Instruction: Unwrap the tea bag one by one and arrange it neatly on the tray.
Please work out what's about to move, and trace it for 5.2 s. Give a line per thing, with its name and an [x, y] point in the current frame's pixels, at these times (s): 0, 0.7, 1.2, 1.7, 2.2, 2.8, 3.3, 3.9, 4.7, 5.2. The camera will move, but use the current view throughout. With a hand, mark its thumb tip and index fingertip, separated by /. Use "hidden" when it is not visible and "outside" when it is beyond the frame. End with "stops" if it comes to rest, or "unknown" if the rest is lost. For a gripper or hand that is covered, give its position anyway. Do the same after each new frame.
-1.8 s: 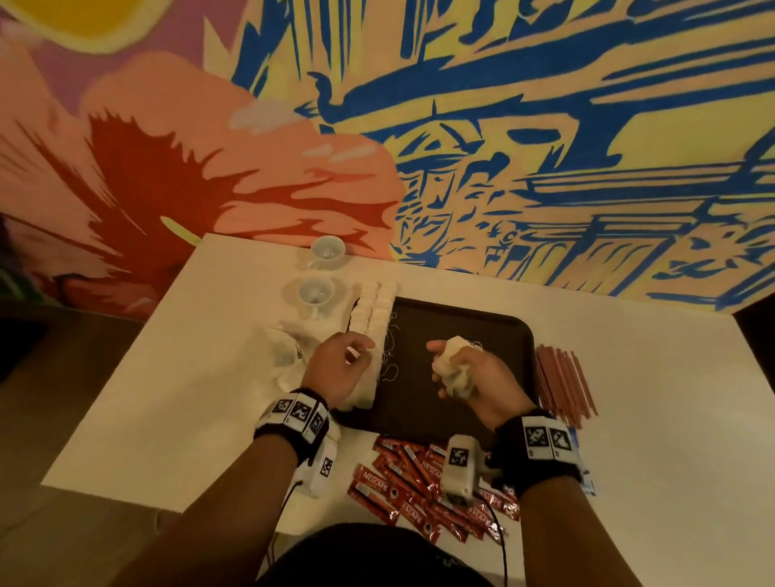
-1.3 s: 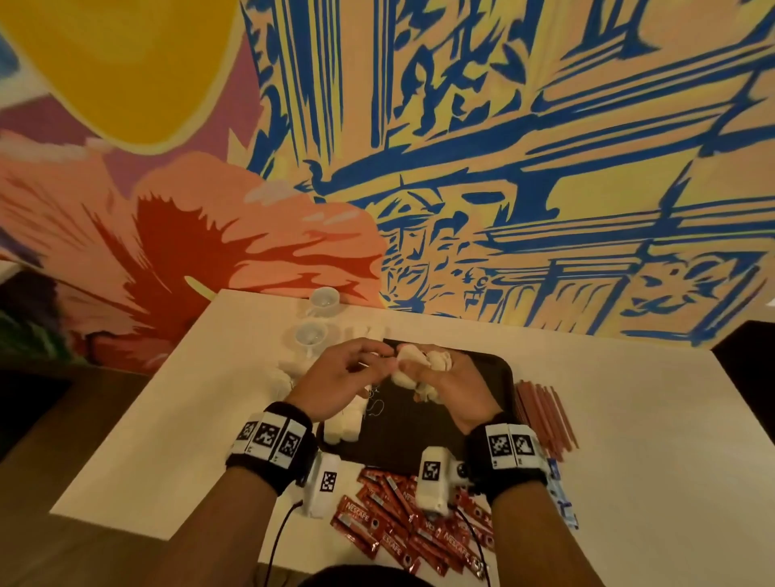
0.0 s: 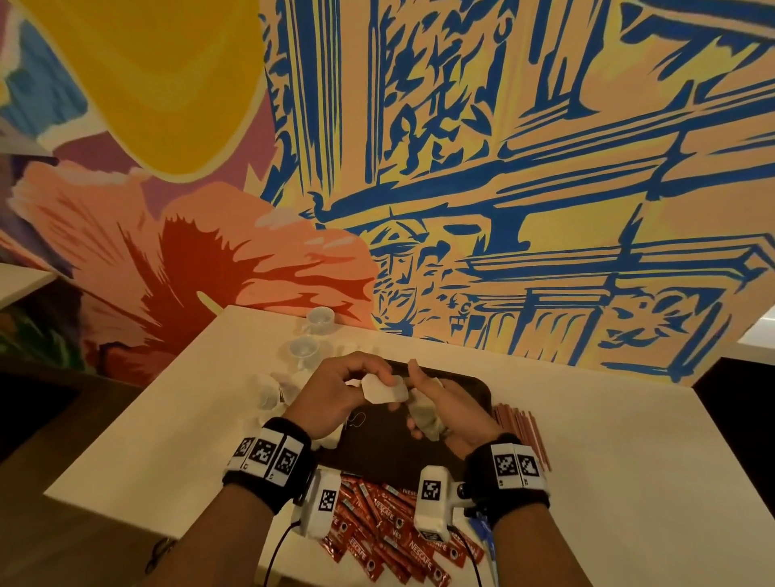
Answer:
bunch of white tea bags: [425, 414] [392, 384] [367, 374] [378, 403] [391, 410] [394, 400] [405, 389] [422, 408] [445, 406] [438, 376]
white tea bag: [384, 389] [351, 367] [329, 364] [316, 405] [324, 436] hidden hidden hidden hidden hidden
white tea bag: hidden hidden hidden hidden hidden hidden [385, 380] [391, 397] [361, 336] [363, 336]
left hand: [388, 394]/[390, 382] [352, 366]/[355, 370] [330, 357]/[335, 361] [320, 396]/[315, 402] [327, 431]/[330, 430] [331, 417]/[340, 414] [323, 374]/[328, 373] [385, 390]/[388, 387] [355, 330]/[352, 331] [360, 332]/[360, 331]
right hand: [407, 362]/[388, 393] [359, 375]/[362, 371] [338, 358]/[342, 374] [366, 405]/[353, 397] [383, 393]/[372, 400] [381, 390]/[381, 392] [389, 377]/[390, 380] [393, 400]/[391, 404] [436, 406]/[418, 394] [425, 379]/[425, 379]

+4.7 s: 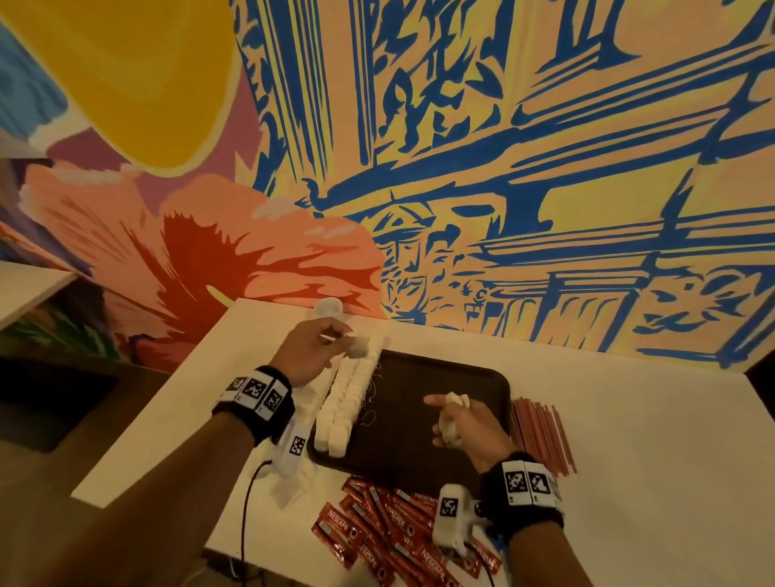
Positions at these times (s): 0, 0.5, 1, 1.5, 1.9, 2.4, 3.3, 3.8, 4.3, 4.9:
bunch of white tea bags: [453, 416] [447, 378] [443, 376] [445, 382] [438, 373] [451, 373] [437, 401] [431, 373] [431, 374] [429, 381]
white tea bag: [356, 346] [368, 334] [388, 350] [385, 350] [385, 350] [385, 350] [385, 350] [385, 350] hidden hidden
white tea bag: hidden hidden hidden hidden [432, 368] [418, 360] [355, 354] [359, 328] [384, 355] [387, 357]
left hand: [351, 337]/[348, 338] [365, 328]/[365, 328] [388, 344]/[389, 344] [384, 338]/[387, 334] [379, 319]/[381, 317] [387, 344]/[392, 343] [351, 345]/[350, 346] [357, 324]/[355, 324] [382, 349]/[382, 349] [384, 345]/[387, 344]
right hand: [444, 417]/[423, 403] [433, 382]/[434, 381] [435, 375]/[431, 376] [438, 380]/[434, 382] [429, 368]/[426, 374] [419, 363]/[420, 358] [419, 394]/[408, 382] [419, 355]/[408, 358] [422, 358]/[411, 363] [421, 363]/[412, 368]

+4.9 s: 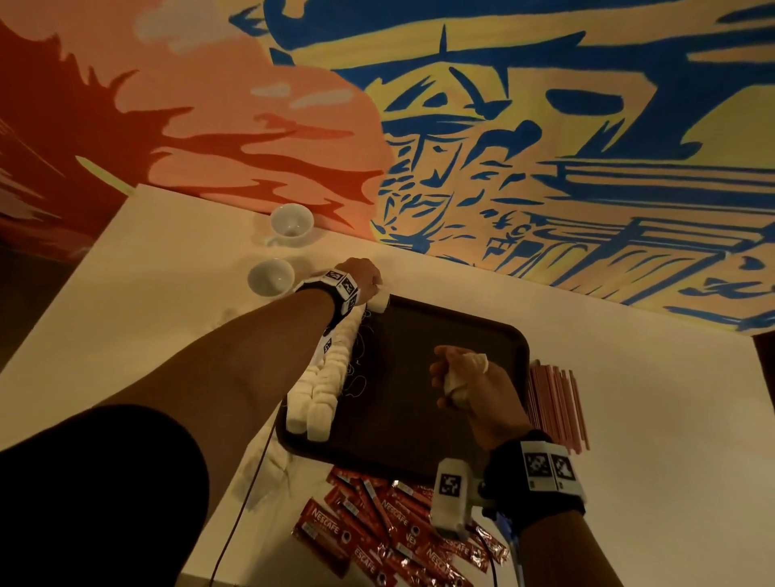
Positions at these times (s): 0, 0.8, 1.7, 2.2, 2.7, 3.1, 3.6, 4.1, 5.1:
bunch of white tea bags: [464, 376] [484, 405] [579, 560] [590, 548] [568, 531] [521, 440] [463, 370] [442, 365] [451, 374]
white tea bag: [378, 301] [390, 329] hidden hidden hidden hidden hidden hidden hidden
white tea bag: hidden hidden [507, 557] [464, 538] [478, 514] [401, 369] [359, 306] [375, 315] [376, 310]
left hand: [377, 286]/[378, 283] [365, 306]/[370, 297] outside/[523, 560] [488, 566]/[488, 533] [484, 522]/[480, 515] [407, 362]/[394, 386] [360, 309]/[344, 318] [376, 312]/[371, 309] [375, 278]/[372, 269]
right hand: [453, 349]/[436, 352] [478, 390]/[455, 374] [536, 557]/[515, 528] [554, 526]/[531, 517] [501, 551]/[495, 528] [507, 434]/[484, 415] [456, 350]/[439, 349] [428, 352]/[417, 352] [448, 373]/[430, 360]

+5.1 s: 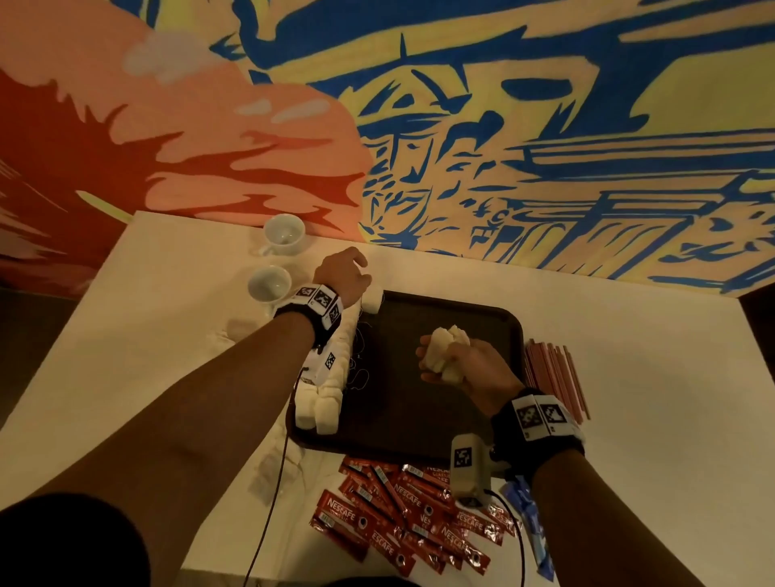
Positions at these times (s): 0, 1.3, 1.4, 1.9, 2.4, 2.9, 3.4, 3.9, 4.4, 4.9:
bunch of white tea bags: [446, 352] [544, 512] [550, 506] [535, 510] [502, 429] [480, 383] [457, 372] [438, 373] [434, 368] [442, 366]
white tea bag: hidden [514, 524] [498, 538] [473, 500] [447, 434] [367, 315] [368, 302] stops
left hand: [367, 274]/[363, 266] [510, 524]/[512, 514] [523, 539]/[507, 523] [468, 495]/[464, 469] [444, 432]/[442, 419] [354, 305]/[350, 304] [360, 294]/[358, 294] [372, 298]/[372, 297] [363, 279]/[363, 271] [358, 303]/[359, 298]
right hand: [442, 352]/[424, 342] [507, 488]/[477, 503] [511, 504]/[477, 488] [491, 533]/[467, 484] [448, 455]/[459, 444] [468, 368]/[441, 378] [445, 354]/[426, 355] [428, 356]/[413, 359] [427, 354]/[410, 357] [441, 368]/[419, 349]

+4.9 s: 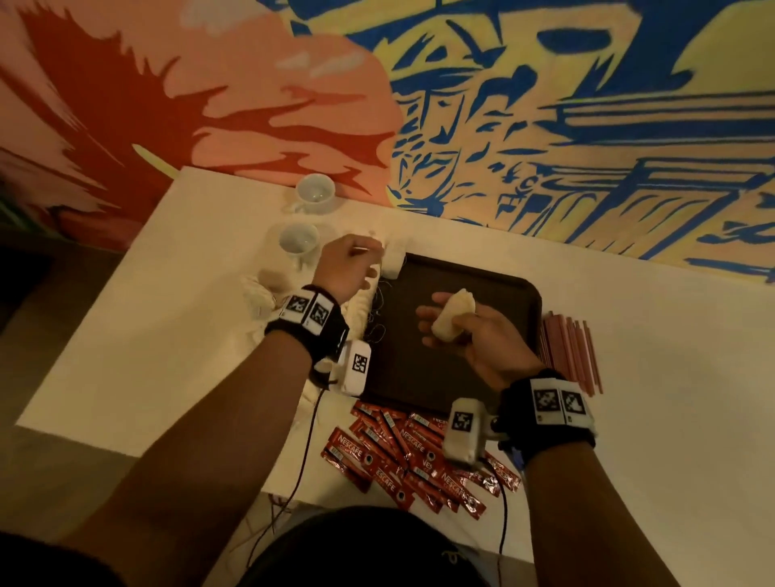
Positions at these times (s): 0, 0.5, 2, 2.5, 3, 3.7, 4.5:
bunch of white tea bags: [453, 316] [484, 388] [530, 459] [507, 407] [462, 338] [450, 320] [455, 321]
white tea bag: hidden [463, 398] [478, 471] [460, 419] [420, 333] [387, 266] [389, 270]
left hand: [378, 253]/[379, 249] [451, 392]/[452, 369] [465, 454]/[464, 422] [436, 391]/[443, 380] [409, 305]/[416, 302] [386, 250]/[391, 254] [381, 249]/[397, 244]
right hand: [452, 317]/[433, 299] [465, 388]/[446, 383] [474, 477]/[470, 443] [456, 411]/[452, 415] [422, 338]/[419, 341] [448, 319]/[425, 318] [453, 312]/[431, 314]

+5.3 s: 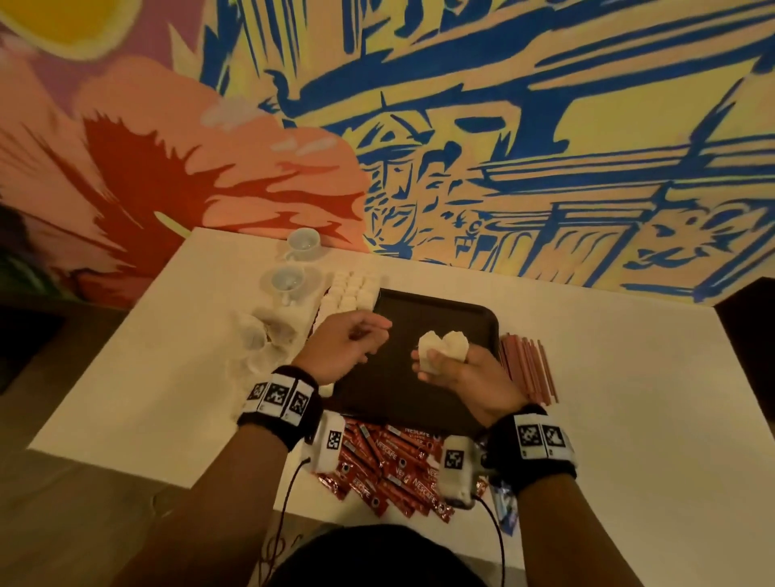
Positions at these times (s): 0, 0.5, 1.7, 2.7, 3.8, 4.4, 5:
white tea bag: [430, 350] [398, 383] [304, 344] [366, 310] hidden hidden hidden
white tea bag: [455, 346] [439, 376] [345, 377] [420, 318] [390, 312] [369, 292] [359, 315]
left hand: [384, 332]/[391, 325] [394, 368]/[396, 366] [292, 334]/[302, 332] [365, 302]/[366, 303] [382, 302]/[384, 303] [371, 290]/[369, 287] [350, 299]/[354, 296]
right hand: [429, 354]/[421, 348] [424, 367]/[400, 377] [313, 364]/[312, 385] [419, 323]/[420, 312] [391, 325]/[390, 314] [397, 349]/[398, 339] [332, 408]/[331, 391]

